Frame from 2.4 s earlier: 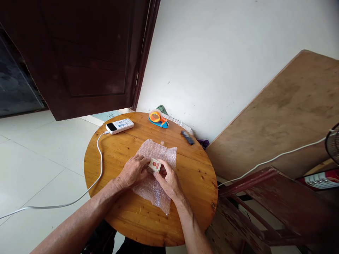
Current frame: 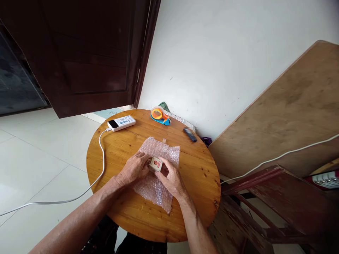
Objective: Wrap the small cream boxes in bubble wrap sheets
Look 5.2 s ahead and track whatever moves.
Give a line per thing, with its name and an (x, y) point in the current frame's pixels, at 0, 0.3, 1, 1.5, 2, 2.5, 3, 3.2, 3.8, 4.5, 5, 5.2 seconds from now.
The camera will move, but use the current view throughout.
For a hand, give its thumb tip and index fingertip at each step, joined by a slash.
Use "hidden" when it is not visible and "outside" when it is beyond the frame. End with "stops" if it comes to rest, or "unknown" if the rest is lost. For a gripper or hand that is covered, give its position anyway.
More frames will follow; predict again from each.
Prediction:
pink bubble wrap sheet: (157, 175) (157, 175) (157, 175) (156, 170) (159, 158) (160, 160) (160, 160) (160, 160) (156, 152) (152, 152) stops
left hand: (145, 164)/(151, 160) (146, 165)/(152, 161) (144, 163)/(150, 158) (149, 161)/(151, 158) (150, 176)/(151, 163) (151, 159)/(152, 161) (153, 160)/(150, 161) (152, 160)/(150, 162) (152, 159)/(150, 160) (140, 158)/(141, 154) (141, 159)/(139, 155) (147, 159)/(148, 157)
right hand: (158, 172)/(157, 157) (159, 172)/(157, 157) (162, 170)/(164, 161) (156, 191)/(152, 193) (164, 172)/(161, 178) (170, 164)/(167, 166) (172, 161)/(171, 163) (178, 160)/(176, 159) (158, 164)/(153, 163) (150, 168)/(148, 161) stops

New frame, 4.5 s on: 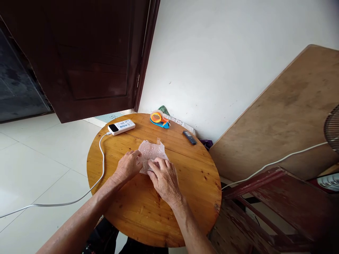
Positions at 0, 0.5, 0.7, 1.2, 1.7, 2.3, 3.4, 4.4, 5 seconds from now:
pink bubble wrap sheet: (151, 155) (150, 155) (151, 155) (160, 154) (163, 164) (162, 163) (158, 159) stops
left hand: (139, 162)/(140, 158) (141, 162)/(138, 159) (146, 161)/(147, 160) (148, 172)/(149, 172) (154, 167)/(155, 167) (155, 168)/(156, 169) (153, 168)/(157, 155) (152, 168)/(154, 155) (154, 172)/(156, 155)
right hand: (149, 171)/(147, 164) (149, 171)/(147, 165) (149, 170)/(148, 166) (156, 172)/(152, 159) (173, 170)/(177, 160) (167, 167)/(169, 159) (159, 166)/(157, 155) (168, 168)/(166, 168) (165, 148)/(168, 157)

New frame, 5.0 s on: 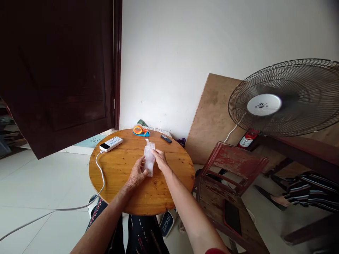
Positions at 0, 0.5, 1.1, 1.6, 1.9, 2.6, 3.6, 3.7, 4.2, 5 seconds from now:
pink bubble wrap sheet: (149, 159) (149, 159) (148, 160) (146, 168) (144, 168) (149, 169) stops
left hand: (147, 170)/(146, 157) (145, 172)/(148, 160) (145, 169)/(146, 161) (147, 168)/(145, 159) (145, 167)/(145, 160) (150, 167)/(149, 164) (146, 166)/(146, 167) (146, 166)/(146, 165) (148, 167)/(147, 168) (149, 170)/(148, 162)
right hand: (151, 149)/(154, 155) (150, 152)/(150, 155) (150, 153)/(146, 154) (149, 170)/(144, 164) (147, 177)/(143, 163) (149, 163)/(145, 163) (152, 163)/(152, 170) (152, 163)/(152, 170) (151, 159)/(151, 160) (149, 169)/(148, 165)

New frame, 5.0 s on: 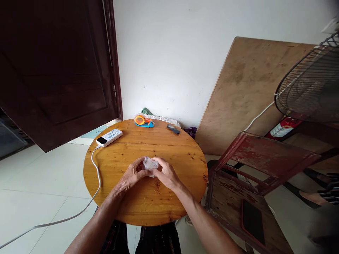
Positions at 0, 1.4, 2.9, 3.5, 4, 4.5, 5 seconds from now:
right hand: (150, 168)/(149, 162) (149, 153)/(146, 159) (153, 161)/(148, 163) (152, 161)/(147, 160) (153, 161)/(150, 163) (154, 159)/(149, 155) (153, 161)/(149, 163)

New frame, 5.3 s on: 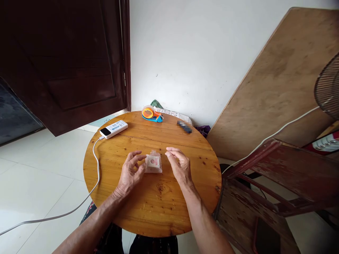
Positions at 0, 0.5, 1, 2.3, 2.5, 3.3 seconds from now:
left hand: (145, 163)/(146, 158) (146, 164)/(148, 160) (149, 167)/(152, 160) stops
right hand: (168, 153)/(165, 156) (164, 153)/(162, 155) (154, 147)/(154, 151) (158, 163)/(154, 157) (155, 160)/(153, 157) (155, 173)/(152, 163)

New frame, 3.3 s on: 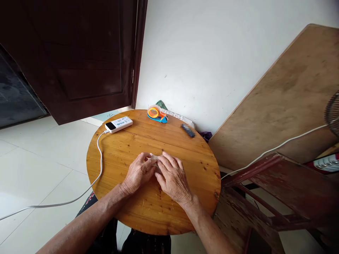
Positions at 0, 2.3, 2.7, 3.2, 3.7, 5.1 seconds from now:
pink bubble wrap sheet: (154, 162) (157, 163) (159, 163) (161, 150) (161, 153) (160, 154)
left hand: (152, 166)/(156, 160) (148, 163)/(152, 161) (148, 166)/(153, 160) (145, 159)/(148, 155) (154, 168)/(154, 152) (142, 153)/(143, 151)
right hand: (157, 172)/(154, 162) (163, 224)/(156, 224) (158, 149)/(159, 154) (182, 124)/(180, 125) (167, 149)/(172, 140) (167, 163)/(163, 161)

